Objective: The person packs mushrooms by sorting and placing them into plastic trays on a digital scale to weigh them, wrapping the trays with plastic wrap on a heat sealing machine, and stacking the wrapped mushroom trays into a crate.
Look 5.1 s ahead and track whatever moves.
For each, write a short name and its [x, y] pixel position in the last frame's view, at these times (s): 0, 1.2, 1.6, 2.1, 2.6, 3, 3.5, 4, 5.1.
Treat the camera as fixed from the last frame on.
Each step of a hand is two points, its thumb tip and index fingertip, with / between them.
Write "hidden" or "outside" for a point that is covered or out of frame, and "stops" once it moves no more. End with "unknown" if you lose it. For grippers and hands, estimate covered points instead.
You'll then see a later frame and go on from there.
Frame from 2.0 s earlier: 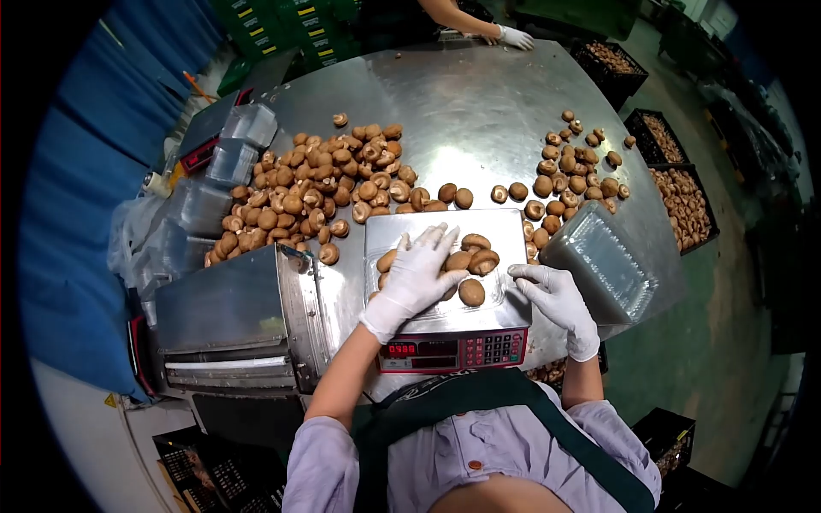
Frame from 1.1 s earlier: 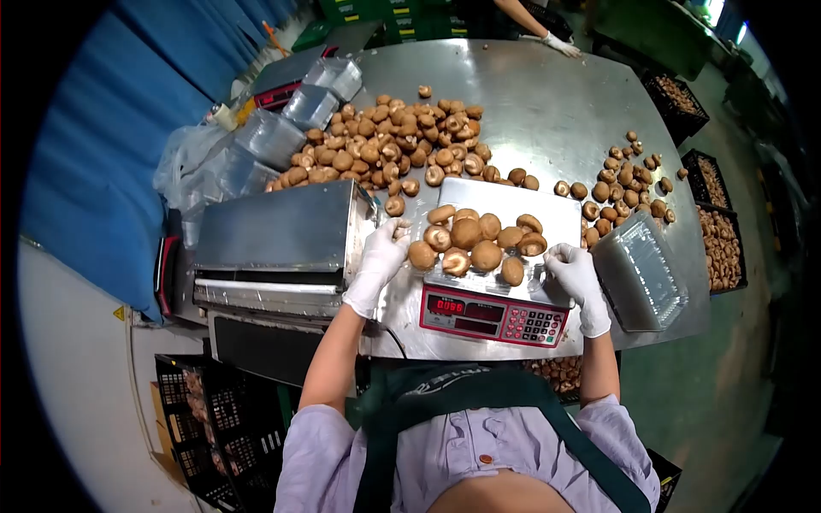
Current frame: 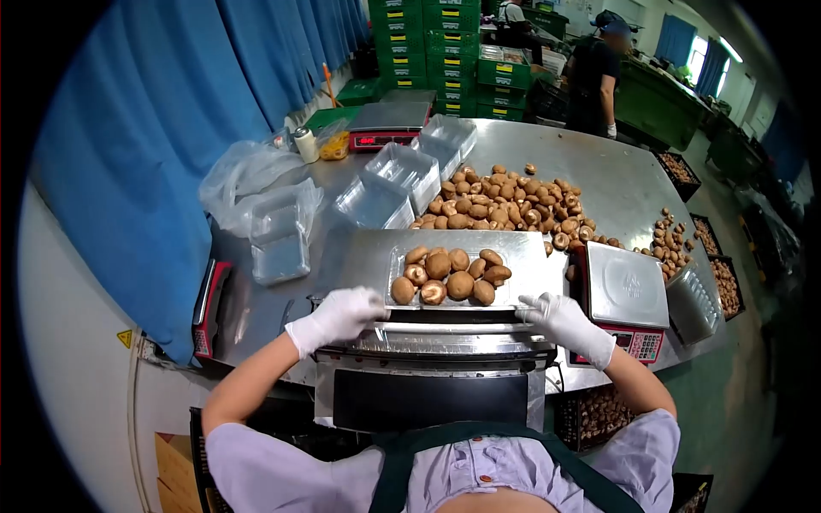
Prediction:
clear plastic tray of mushrooms: [449, 276] [446, 277] [447, 277] [444, 407] [460, 441] [476, 448] [483, 449] [487, 450] [255, 511]
clear plastic wrap: [452, 328] [447, 276] [449, 276] [445, 405] [460, 437] [478, 441] [485, 442] [488, 443] [255, 511]
left hand: [374, 321]/[386, 315] [385, 254]/[398, 270] [392, 266]/[390, 279] [385, 401]/[381, 407] [395, 447]/[396, 452] [435, 445]/[448, 435] [446, 432]/[461, 432] [472, 450]/[485, 443] outside
right hand: [530, 330]/[519, 313] [518, 257]/[516, 275] [516, 273]/[514, 286] [510, 403]/[513, 408] [524, 433]/[523, 438] [524, 403]/[506, 413] [506, 416]/[490, 431] [528, 423]/[485, 443] [434, 417]/[434, 422]

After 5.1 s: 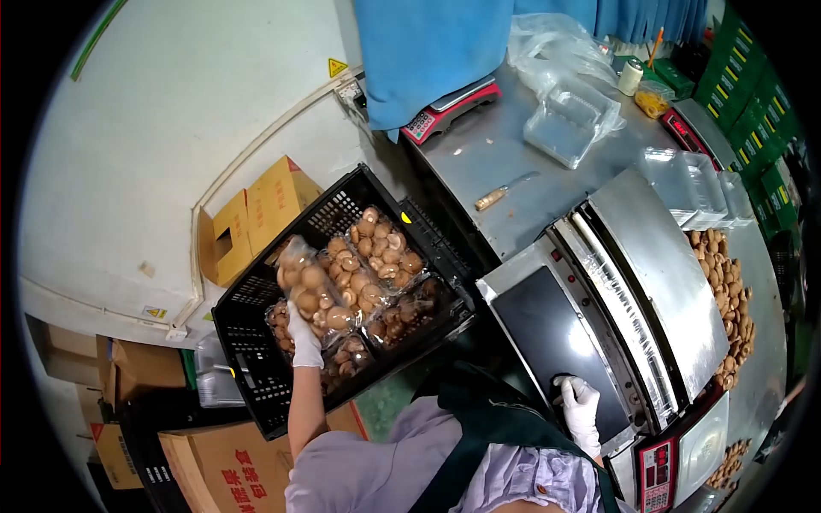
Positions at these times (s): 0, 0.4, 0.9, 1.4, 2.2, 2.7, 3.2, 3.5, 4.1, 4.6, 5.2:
clear plastic tray of mushrooms: [312, 289] [319, 305] hidden hidden hidden hidden hidden hidden hidden hidden hidden
clear plastic tray: hidden hidden hidden hidden outside [726, 486] [692, 457] stops
handful of brown mushrooms: hidden hidden hidden hidden hidden hidden hidden [725, 363] [728, 361] [729, 361] [733, 441]
clear plastic wrap: [312, 289] [319, 305] hidden hidden hidden hidden hidden hidden hidden hidden hidden
left hand: [289, 298]/[307, 298] [314, 311]/[304, 316] unknown

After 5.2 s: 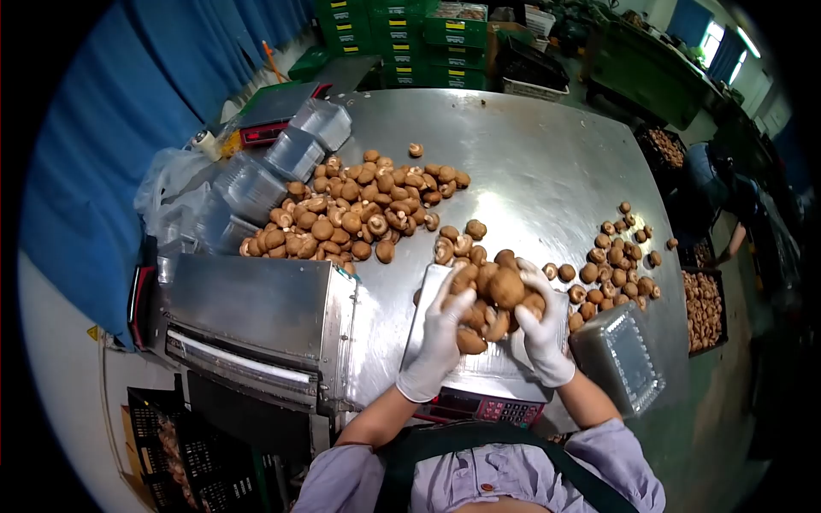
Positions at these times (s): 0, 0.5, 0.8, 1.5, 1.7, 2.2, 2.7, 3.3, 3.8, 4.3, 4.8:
clear plastic tray: [494, 353] [494, 353] [508, 344] [508, 346] [508, 346] [508, 346] [508, 346] [508, 346] [508, 346] [503, 346] [478, 369]
handful of brown mushrooms: [491, 298] [513, 341] [512, 347] [508, 347] [508, 347] [508, 347] [518, 347] [507, 343] [507, 343] [503, 345] [477, 367]
brown mushroom: hidden [533, 436] [533, 436] [515, 427] [511, 426] [569, 379] [587, 371] hidden hidden hidden hidden
brown mushroom: hidden hidden hidden [508, 328] [508, 328] [508, 328] [511, 325] [387, 283] [382, 308] stops
left hand: [471, 293]/[467, 268] [484, 340]/[486, 312] [465, 347]/[471, 308] [394, 343]/[395, 327] [414, 359]/[420, 344] [398, 342]/[378, 318] [510, 345]/[519, 317] [396, 288]/[378, 268] [388, 308]/[376, 288] [457, 338]/[448, 312] [409, 336]/[411, 326]
right hand: [512, 311]/[518, 279] [536, 365]/[551, 340] [533, 381]/[568, 340] [512, 433]/[526, 414] [509, 433]/[513, 413] [542, 385]/[556, 367] [576, 372]/[588, 360] [587, 365]/[594, 351] [582, 363]/[589, 349] [564, 340]/[564, 334] [543, 355]/[542, 357]

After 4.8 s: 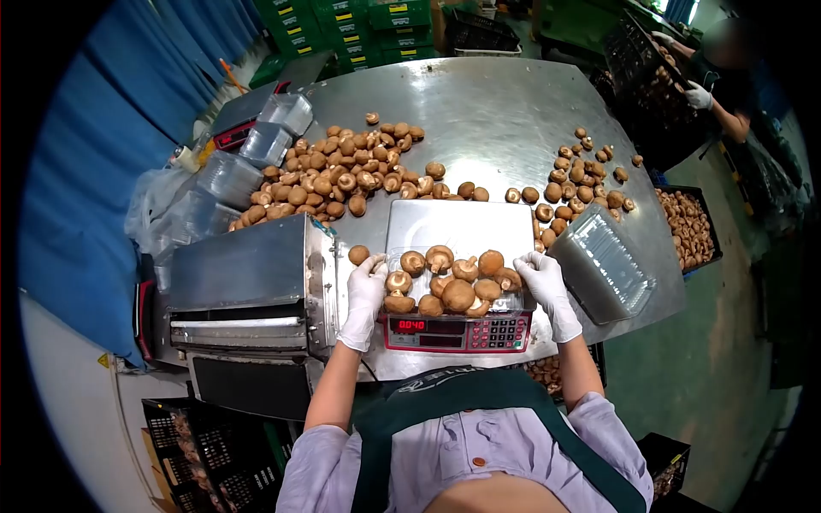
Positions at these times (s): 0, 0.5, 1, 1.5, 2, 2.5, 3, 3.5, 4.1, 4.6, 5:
clear plastic tray: [452, 282] [272, 282] [198, 291] [198, 289] [183, 290] [183, 290] [229, 278] [239, 272] [268, 385] [298, 398] [275, 419]
handful of brown mushrooms: [452, 282] [274, 281] [186, 298] [197, 287] [183, 290] [183, 290] [229, 278] [239, 272] [268, 385] [298, 398] [276, 421]
clear plastic wrap: hidden hidden [240, 327] [240, 327] [240, 327] [146, 306] [236, 272] [244, 267] [262, 384] [288, 395] [267, 410]
left hand: [383, 265]/[384, 258] [234, 262]/[241, 260] [202, 300]/[196, 272] [200, 286]/[196, 260] [187, 333]/[193, 330] [92, 299]/[97, 297] [184, 266]/[193, 256] [200, 274]/[207, 281] [213, 378]/[217, 384] [249, 417]/[256, 412] [258, 427]/[268, 428]
right hand: [515, 262]/[516, 267] [333, 248]/[347, 255] [259, 272]/[270, 260] [270, 276]/[283, 265] [271, 335]/[260, 323] [158, 324]/[168, 331] [252, 255]/[262, 249] [254, 264]/[268, 268] [281, 389]/[291, 391] [275, 402]/[285, 404] [252, 352]/[252, 367]

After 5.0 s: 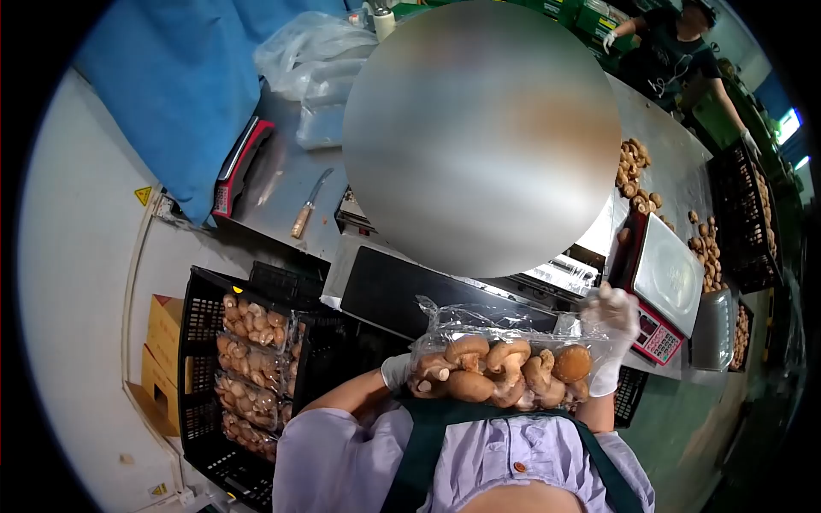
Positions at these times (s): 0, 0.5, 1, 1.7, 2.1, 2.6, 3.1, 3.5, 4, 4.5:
clear plastic tray: [500, 368] [483, 362] [288, 350] [246, 437] hidden hidden hidden hidden hidden hidden
clear plastic tray: hidden hidden hidden hidden hidden [725, 329] [713, 324] [711, 324] [670, 278] [669, 288]
handful of brown mushrooms: [500, 371] [484, 364] [291, 353] [246, 437] hidden hidden hidden hidden hidden hidden
clear plastic wrap: [500, 357] [481, 358] [283, 353] [243, 437] hidden hidden hidden hidden hidden hidden
left hand: [495, 377]/[502, 379] [392, 310]/[403, 308] [244, 383]/[259, 379] [220, 437]/[223, 444] [228, 273]/[221, 264] [477, 253]/[478, 243] [646, 305]/[647, 295] [595, 293]/[580, 281] [589, 247]/[576, 247] [608, 191]/[599, 179]
right hand: [632, 296]/[614, 311] [478, 352]/[471, 355] [420, 337]/[412, 333] [414, 336]/[408, 335] [504, 311]/[502, 296] [714, 322]/[718, 318] [716, 337]/[715, 337] [716, 334]/[717, 336] [686, 322]/[688, 313] [709, 289]/[711, 282]

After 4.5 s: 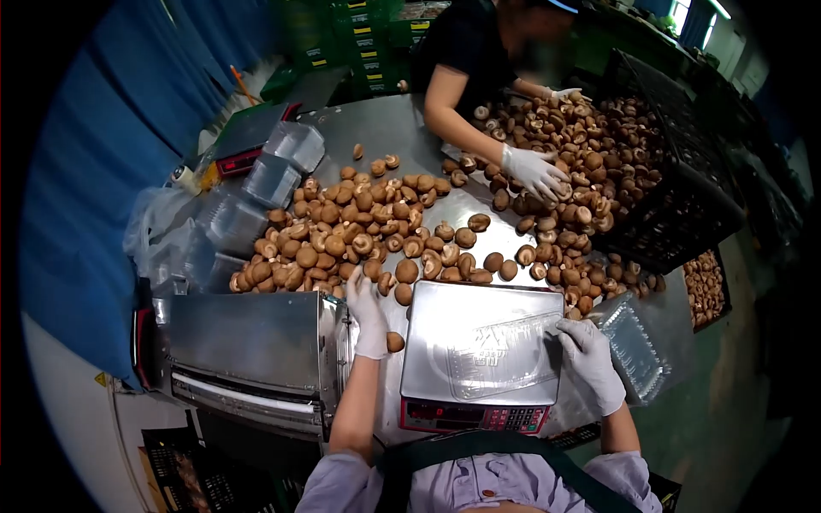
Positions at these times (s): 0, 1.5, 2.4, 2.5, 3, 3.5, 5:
handful of brown mushrooms: hidden hidden [426, 259] [426, 259] [415, 252] [397, 250] [513, 346]
left hand: [366, 277]/[356, 266] [481, 343]/[479, 326] [361, 292]/[370, 296] [356, 274]/[369, 280] [372, 236]/[402, 237] [369, 245]/[396, 240] [467, 342]/[461, 328]
right hand: [560, 338]/[560, 327] [582, 431]/[588, 415] [479, 264]/[482, 247] [461, 241]/[472, 225] [428, 221]/[440, 216] [400, 251]/[401, 216] [537, 373]/[556, 341]

